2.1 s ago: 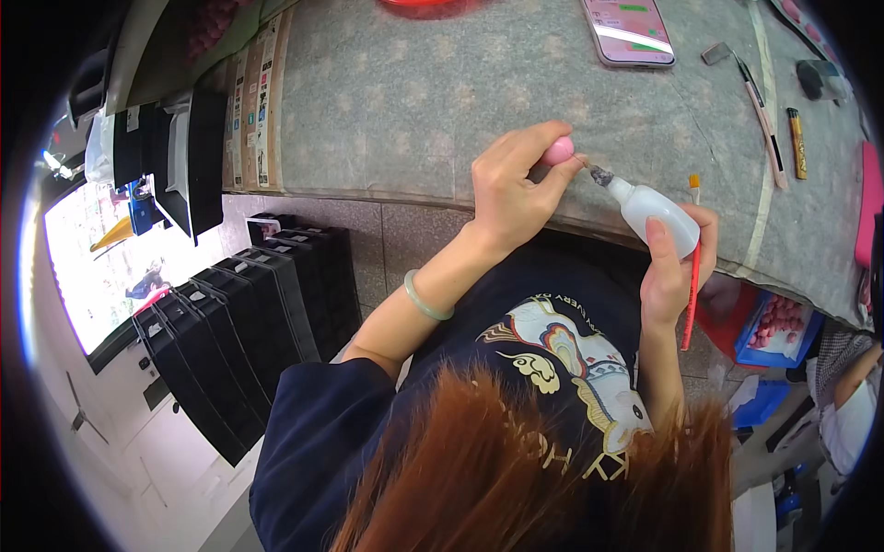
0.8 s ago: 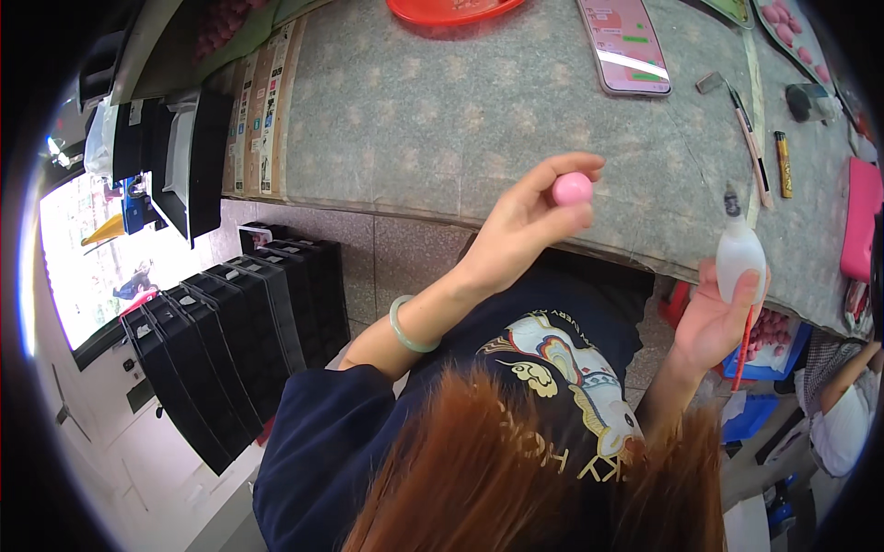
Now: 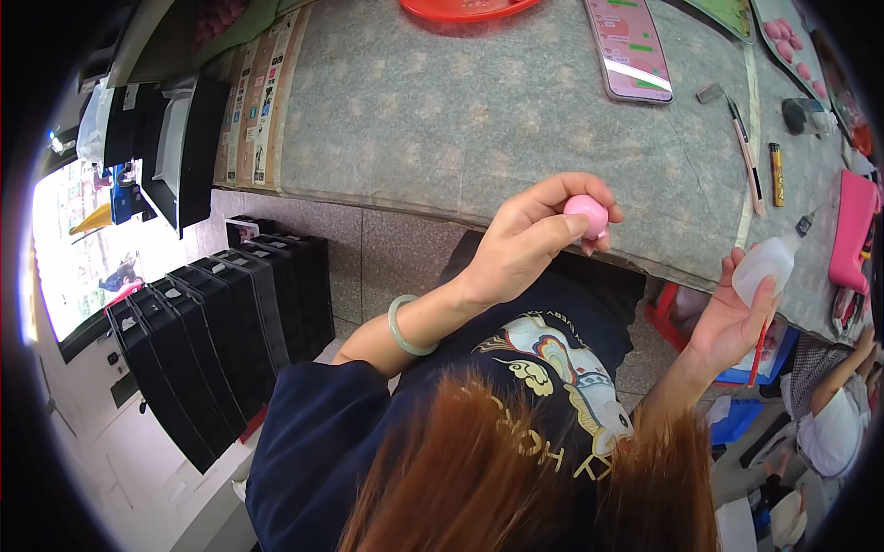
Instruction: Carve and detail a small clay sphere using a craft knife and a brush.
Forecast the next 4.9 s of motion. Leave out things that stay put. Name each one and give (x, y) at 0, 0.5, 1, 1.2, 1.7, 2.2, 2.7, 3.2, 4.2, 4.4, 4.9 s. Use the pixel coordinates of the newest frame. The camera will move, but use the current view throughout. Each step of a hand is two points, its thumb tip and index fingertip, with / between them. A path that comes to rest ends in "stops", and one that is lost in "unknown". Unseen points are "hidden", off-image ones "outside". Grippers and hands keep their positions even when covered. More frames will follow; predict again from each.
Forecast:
white squeeze glue bottle: (767, 266) (793, 267) (813, 193) stops
red-handled paintbrush: (761, 339) (790, 323) (812, 297) (820, 287) (751, 300) (735, 277) (741, 286) (709, 283) (693, 277) stops
small pink ball figurine: (584, 217) (580, 213) (588, 202) (604, 201) (614, 219) (622, 229) (627, 234) (632, 242) (654, 228) (653, 238) (617, 180)
left hand: (581, 219)/(606, 197) (579, 216)/(604, 194) (601, 224)/(610, 174) (609, 226)/(613, 167) (619, 251)/(628, 189) (622, 263)/(628, 204) (620, 262)/(634, 207) (624, 268)/(633, 199) (619, 249)/(621, 186) (635, 267)/(655, 208) (614, 199)/(623, 168)
right hand: (771, 285)/(774, 256) (793, 275)/(806, 259) (813, 189)/(824, 202) (833, 243)/(830, 220) (739, 253)/(714, 264) (698, 232)/(698, 233) (728, 230)/(714, 207) (661, 242)/(680, 221) (643, 245)/(670, 209) (676, 238)/(653, 223) (672, 231)/(655, 231)

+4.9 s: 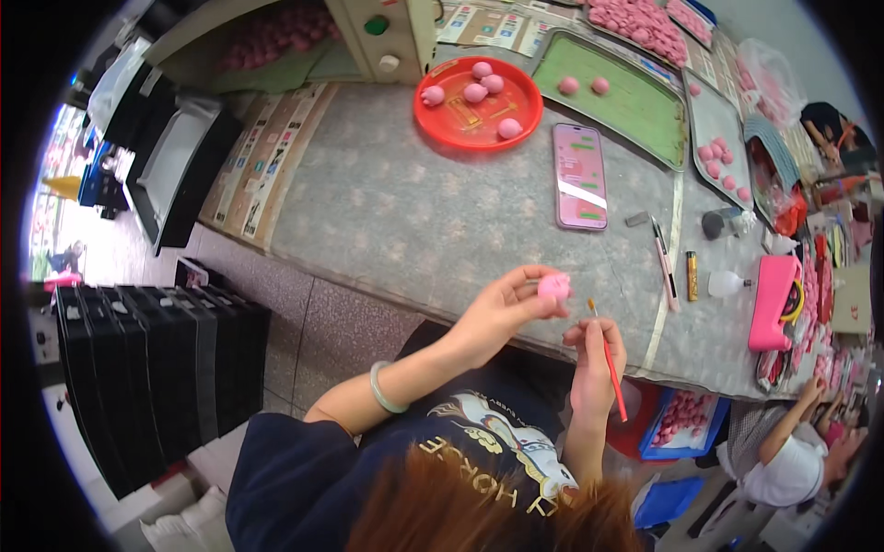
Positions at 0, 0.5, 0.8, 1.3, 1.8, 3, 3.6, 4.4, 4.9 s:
red-handled paintbrush: (609, 359) (605, 351) (551, 319) (493, 273) (472, 264) (604, 368) (595, 378) (601, 363) (606, 364)
small pink ball figurine: (554, 287) (472, 123) (452, 72) (452, 72) (452, 72) hidden hidden hidden hidden
small pink ball figurine with a slit: hidden hidden hidden hidden hidden (558, 317) (567, 340) (569, 330) (571, 339)
left hand: (551, 301)/(560, 278) (477, 127)/(481, 125) (443, 143)/(456, 143) (318, 60)/(310, 51) (320, 54)/(311, 52) (548, 339)/(565, 293) (560, 338)/(582, 341) (560, 320)/(564, 334) (563, 334)/(572, 323)
right hand: (595, 324)/(582, 325) (590, 316)/(582, 318) (530, 290)/(524, 296) (460, 241)/(460, 246) (453, 246)/(450, 247) (567, 346)/(595, 318) (554, 356)/(579, 321) (558, 347)/(573, 310) (563, 357)/(580, 312)

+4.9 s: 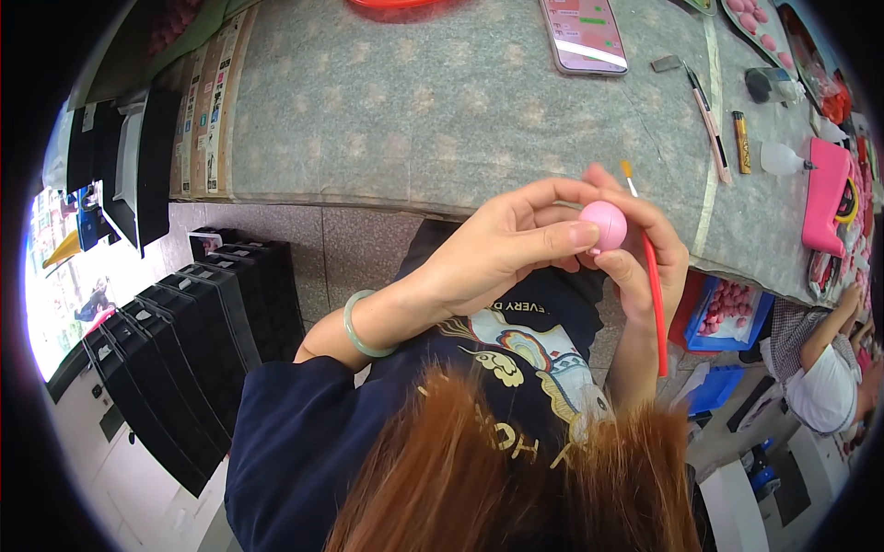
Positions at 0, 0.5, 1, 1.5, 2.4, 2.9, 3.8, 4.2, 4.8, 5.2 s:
red-handled paintbrush: (652, 266) (624, 288) (657, 265) (640, 254) (656, 143) stops
small pink ball figurine with a slit: (601, 226) (595, 224) (589, 212) (579, 203) (576, 211) (567, 212) (557, 183) (559, 187) (557, 171) (554, 168)
left hand: (587, 222)/(600, 204) (586, 232)/(592, 194) (596, 253)/(609, 181) (592, 228)/(598, 164) (587, 239)/(587, 197) (571, 228)/(577, 196) (557, 200)/(557, 161) (556, 195)/(560, 164) (562, 184)/(554, 160) (562, 172)/(561, 157)
right hand: (591, 252)/(610, 187) (583, 242)/(610, 195) (597, 250)/(642, 174) (588, 240)/(611, 161) (563, 238)/(594, 182) (588, 226)/(596, 197) (561, 206)/(578, 178) (553, 201)/(568, 175) (558, 191)/(570, 159) (556, 179)/(565, 158)

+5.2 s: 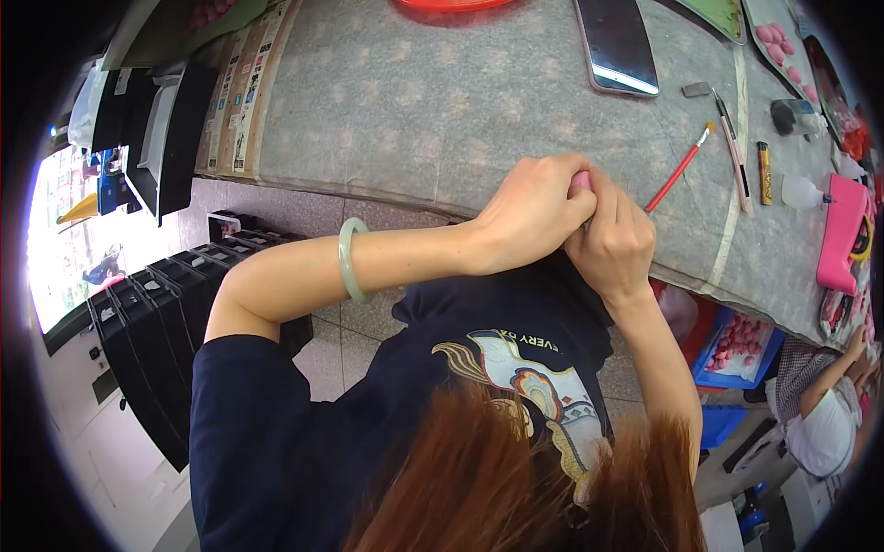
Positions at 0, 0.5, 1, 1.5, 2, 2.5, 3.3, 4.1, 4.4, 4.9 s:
small pink ball figurine with a slit: (580, 182) (581, 183) (584, 190) (586, 191) (589, 192) (591, 193) (623, 266) (574, 161) (583, 164) (580, 167)
left hand: (588, 186)/(588, 173) (585, 187)/(589, 171) (593, 190)/(594, 184) (581, 179)/(597, 182) (572, 180)/(592, 174) (599, 200)/(594, 172) (625, 277)/(618, 255) (560, 161)/(575, 163) (565, 169)/(581, 162) (567, 178)/(565, 160)
right hand: (581, 194)/(592, 173) (582, 192)/(594, 171) (590, 199)/(602, 177) (580, 193)/(591, 168) (576, 195)/(590, 171) (598, 211)/(616, 184) (601, 294)/(625, 237) (585, 167)/(584, 158) (590, 165)/(586, 159) (604, 161)/(593, 154)

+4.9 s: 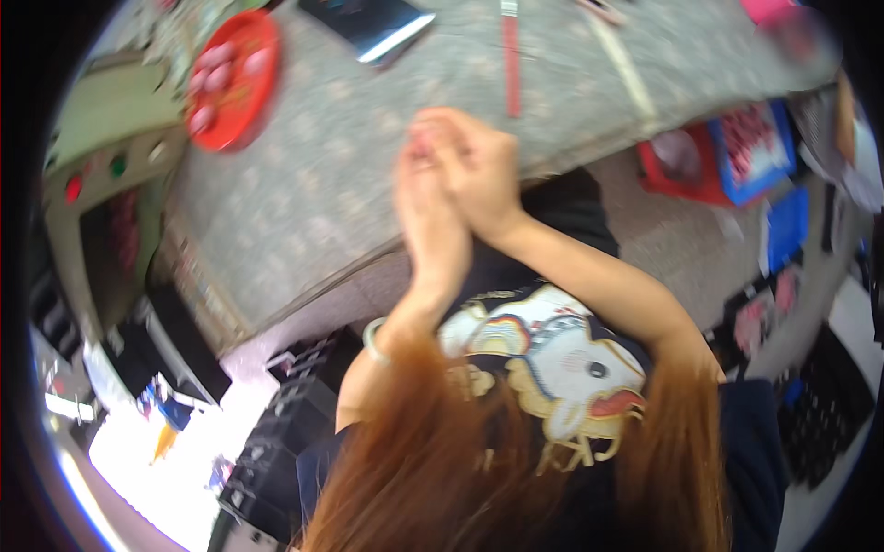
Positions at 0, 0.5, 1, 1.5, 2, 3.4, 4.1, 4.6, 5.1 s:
small pink ball figurine with a slit: (425, 141) (442, 137) (464, 167) (457, 200) (478, 176) (488, 230) (520, 284) (514, 310) (519, 316)
left hand: (423, 160)/(422, 139) (440, 155)/(441, 125) (456, 170)/(487, 156) (445, 197)/(486, 184) (488, 195)/(490, 154) (482, 250)/(460, 205) (489, 294)/(494, 258) (496, 316)/(490, 282) (474, 319)/(495, 284)
right hand: (427, 124)/(420, 123) (447, 102)/(428, 125) (466, 146)/(433, 145) (475, 213)/(441, 176) (491, 145)/(451, 151) (518, 254)/(497, 214) (540, 290)/(527, 275) (529, 314)/(511, 298) (543, 320)/(513, 304)

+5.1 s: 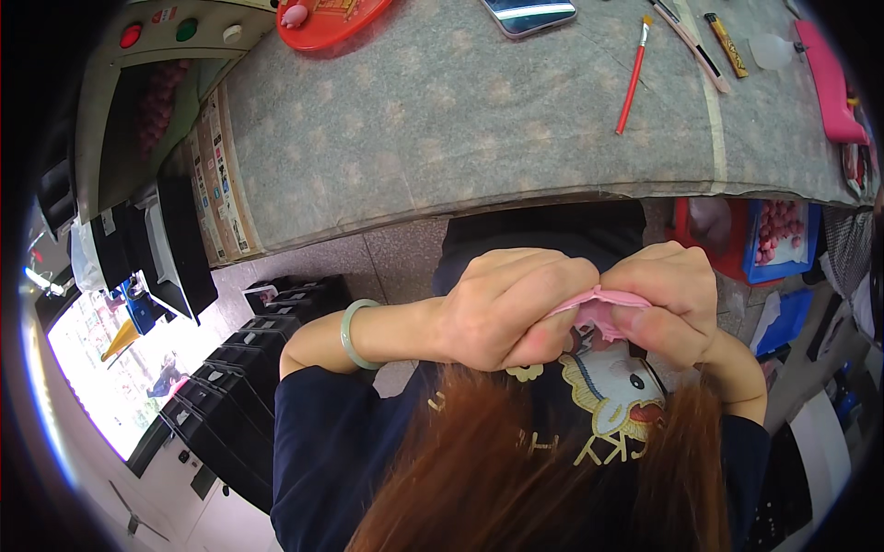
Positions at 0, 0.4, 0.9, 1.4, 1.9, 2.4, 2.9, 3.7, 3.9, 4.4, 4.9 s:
small pink ball figurine with a slit: (599, 309) (604, 282) (593, 172) (598, 182) (604, 185) (510, 130) (545, 167) (472, 171) (476, 166) (531, 167) (548, 166)
pale pink craft knife: (692, 46) (692, 46) (692, 46) (692, 46) (692, 46) (692, 46) (692, 46) (672, 24) (737, 43) (594, 129) (578, 193)
left hand: (555, 300)/(588, 273) (577, 276)/(599, 246) (596, 208)/(580, 141) (605, 226)/(580, 145) (595, 233)/(583, 149) (511, 134)/(510, 98) (511, 148)/(554, 145) (467, 132)/(488, 148) (472, 122)/(498, 144) (511, 130)/(549, 130) (532, 138)/(564, 154)
right hand: (619, 319)/(596, 296) (626, 287)/(599, 267) (612, 189)/(612, 147) (617, 208)/(618, 153) (627, 207)/(619, 160) (595, 185)/(608, 143) (547, 203)/(555, 168) (696, 51)/(698, 33) (732, 48)/(728, 32) (569, 169)/(563, 136) (556, 198)/(550, 177)

